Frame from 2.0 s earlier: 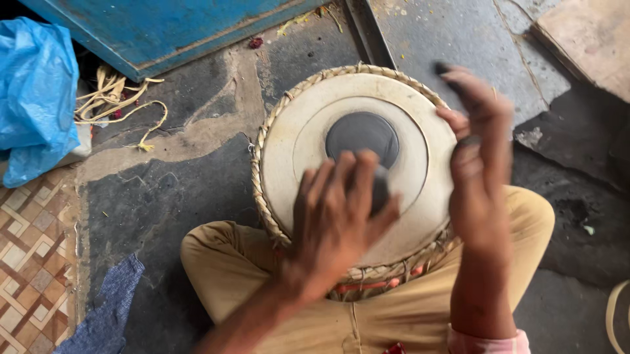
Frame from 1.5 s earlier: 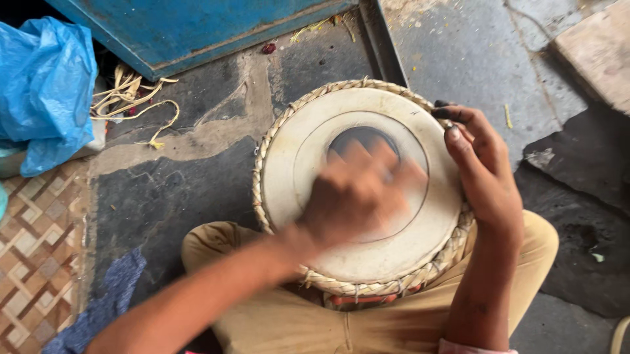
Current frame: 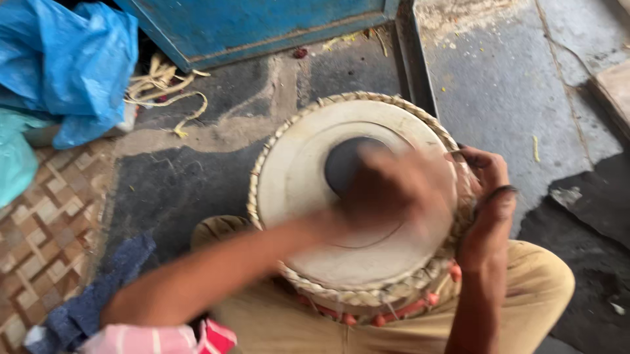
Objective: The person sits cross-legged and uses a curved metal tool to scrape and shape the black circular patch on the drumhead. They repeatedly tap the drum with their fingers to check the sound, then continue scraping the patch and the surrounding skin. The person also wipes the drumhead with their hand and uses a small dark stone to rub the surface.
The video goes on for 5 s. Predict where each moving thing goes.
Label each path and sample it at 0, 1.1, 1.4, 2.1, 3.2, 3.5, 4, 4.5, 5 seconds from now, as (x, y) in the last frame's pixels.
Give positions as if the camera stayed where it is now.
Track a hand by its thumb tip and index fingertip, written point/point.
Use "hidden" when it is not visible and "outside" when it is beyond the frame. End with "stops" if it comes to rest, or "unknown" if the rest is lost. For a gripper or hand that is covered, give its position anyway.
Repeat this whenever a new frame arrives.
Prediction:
tabla drum with black center patch: (358, 202) (331, 212) (333, 212) (330, 206) (338, 199) (343, 193) (337, 205) (342, 199) (334, 185)
small dark polishing stone: hidden hidden (323, 97) hidden hidden (295, 245) (251, 249) (291, 250) (346, 273)
left hand: (407, 146)/(405, 137) (362, 128)/(365, 102) (340, 87)/(330, 85) (335, 116)/(334, 88) (320, 93)/(309, 78) (311, 216)/(302, 209) (265, 234)/(247, 227) (316, 236)/(302, 232) (332, 299)/(325, 255)
right hand: (510, 185)/(465, 153) (434, 205)/(439, 178) (430, 203)/(437, 179) (429, 204)/(435, 183) (442, 196)/(446, 173) (447, 219)/(453, 186) (434, 260)/(452, 253) (435, 254)/(461, 234) (384, 282)/(396, 248)

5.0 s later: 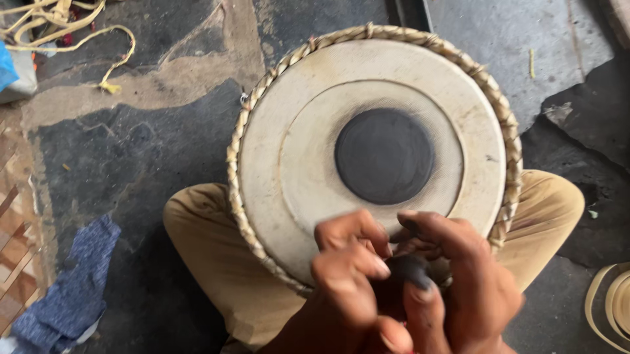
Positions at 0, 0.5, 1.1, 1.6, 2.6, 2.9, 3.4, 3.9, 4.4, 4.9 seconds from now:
tabla drum with black center patch: (373, 162) (370, 160) (370, 164) (369, 163) (392, 156) (392, 165) (399, 164) (393, 153) (403, 154) (406, 146)
small dark polishing stone: (402, 278) (514, 280) (540, 253) (598, 249) (466, 131) (468, 131) (522, 64) (467, 125) (492, 81) (511, 59)
left hand: (410, 338)/(375, 264) (406, 275)/(400, 254) (403, 295)/(398, 277) (395, 299)/(388, 292) (431, 271)/(427, 284) (428, 269)/(429, 282) (428, 264)/(425, 279) (425, 256)/(421, 268) (403, 239)/(390, 184) (408, 226)/(395, 170)
right hand: (449, 279)/(448, 228) (522, 273)/(534, 263) (529, 256)/(542, 256) (586, 226)/(596, 218) (476, 110)/(486, 82) (484, 107)/(509, 64) (555, 15)/(555, 26) (487, 86)/(511, 64) (527, 37)/outside (528, 38)/(527, 25)

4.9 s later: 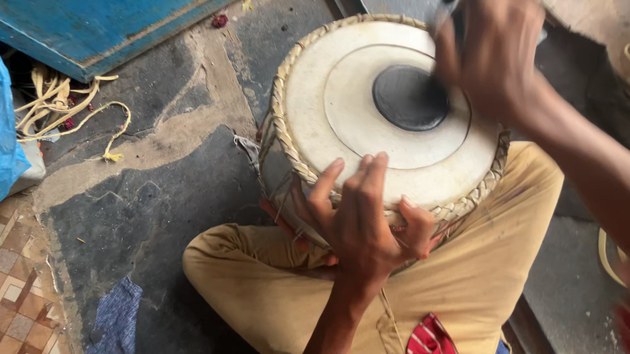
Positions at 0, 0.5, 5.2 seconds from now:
tabla drum with black center patch: (385, 133) (383, 126) (367, 129)
small dark polishing stone: (448, 51) (424, 92) (380, 36)
left hand: (404, 195)/(380, 149) (399, 196)/(376, 155) (344, 174)/(282, 150)
right hand: (455, 33)/(451, 25) (433, 45)/(433, 50) (363, 67)/(359, 39)

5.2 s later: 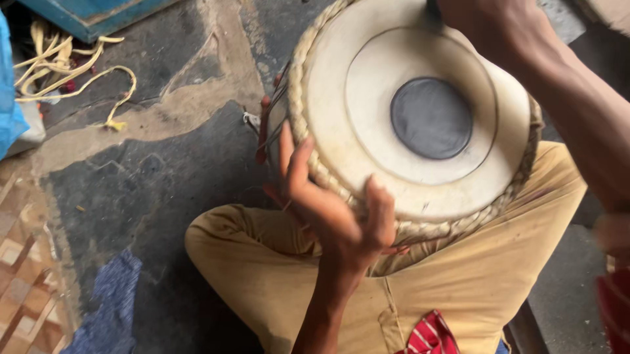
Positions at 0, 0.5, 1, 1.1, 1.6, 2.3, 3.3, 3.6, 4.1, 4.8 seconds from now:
tabla drum with black center patch: (408, 120) (405, 112) (397, 141) (402, 134) (413, 150) (433, 148) (424, 154) (428, 157) (428, 161) (433, 165)
small dark polishing stone: (435, 13) (409, 86) (450, 1) (451, 25) (487, 110) (350, 131) hidden hidden hidden hidden
left hand: (378, 169)/(312, 136) (357, 166)/(307, 132) (331, 201)/(282, 165) (323, 203)/(272, 164) (320, 188)/(279, 144) (369, 124)/(366, 127) (332, 54)/(334, 46) (361, 84)/(365, 76) (398, 132)/(403, 121) (425, 150)/(429, 136)
right hand: (409, 49)/(408, 15) (405, 89)/(397, 57) outside (489, 1)/outside (527, 44)/(492, 42) (574, 137)/(593, 124) (532, 155)/(520, 104) (534, 158)/(521, 109) (533, 168)/(522, 113) (536, 177)/(526, 117)

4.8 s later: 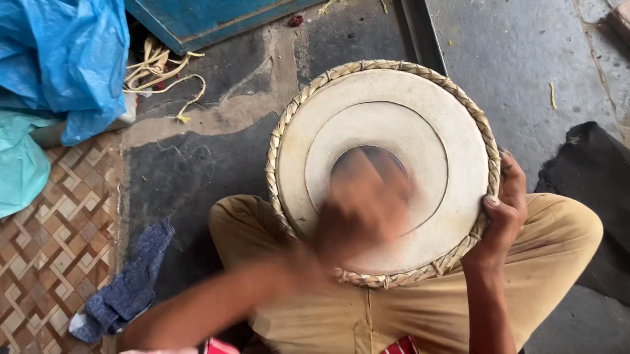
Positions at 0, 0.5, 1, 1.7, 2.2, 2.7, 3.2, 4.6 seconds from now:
tabla drum with black center patch: (383, 174) (383, 176) (387, 176) (339, 169) (338, 178) (334, 181) (333, 186) (361, 139)
left hand: (369, 158)/(370, 146) (354, 95)/(352, 78) (389, 153)/(391, 134) (333, 105)/(326, 83) (290, 64)/(278, 44) (318, 99)/(305, 77) (304, 88)/(293, 63) (364, 167)/(361, 158)
right hand: (491, 206)/(499, 153) (488, 217)/(501, 166) (486, 226)/(503, 180) (434, 205)/(460, 174) (426, 212)/(454, 183) (417, 221)/(448, 187) (417, 223)/(452, 185) (444, 253)/(491, 229)

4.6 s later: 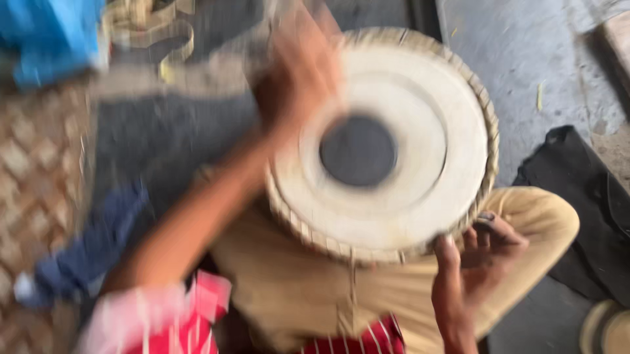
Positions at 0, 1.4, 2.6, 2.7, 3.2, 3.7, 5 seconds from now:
tabla drum with black center patch: (380, 148) (370, 171) (369, 173) (371, 175) (370, 173) (373, 177) (378, 176)
left hand: (381, 175)/(377, 164) (314, 107)/(326, 100) (358, 171)/(346, 137) (359, 178)/(347, 145) (354, 152)/(338, 126) (361, 171)/(351, 149) (343, 147)/(339, 140)
right hand: (432, 252)/(476, 237) (421, 256)/(444, 256) (408, 265)/(439, 255) (409, 264)/(439, 256) (411, 263)/(437, 265) (412, 263)/(435, 266) (411, 262)/(438, 262)

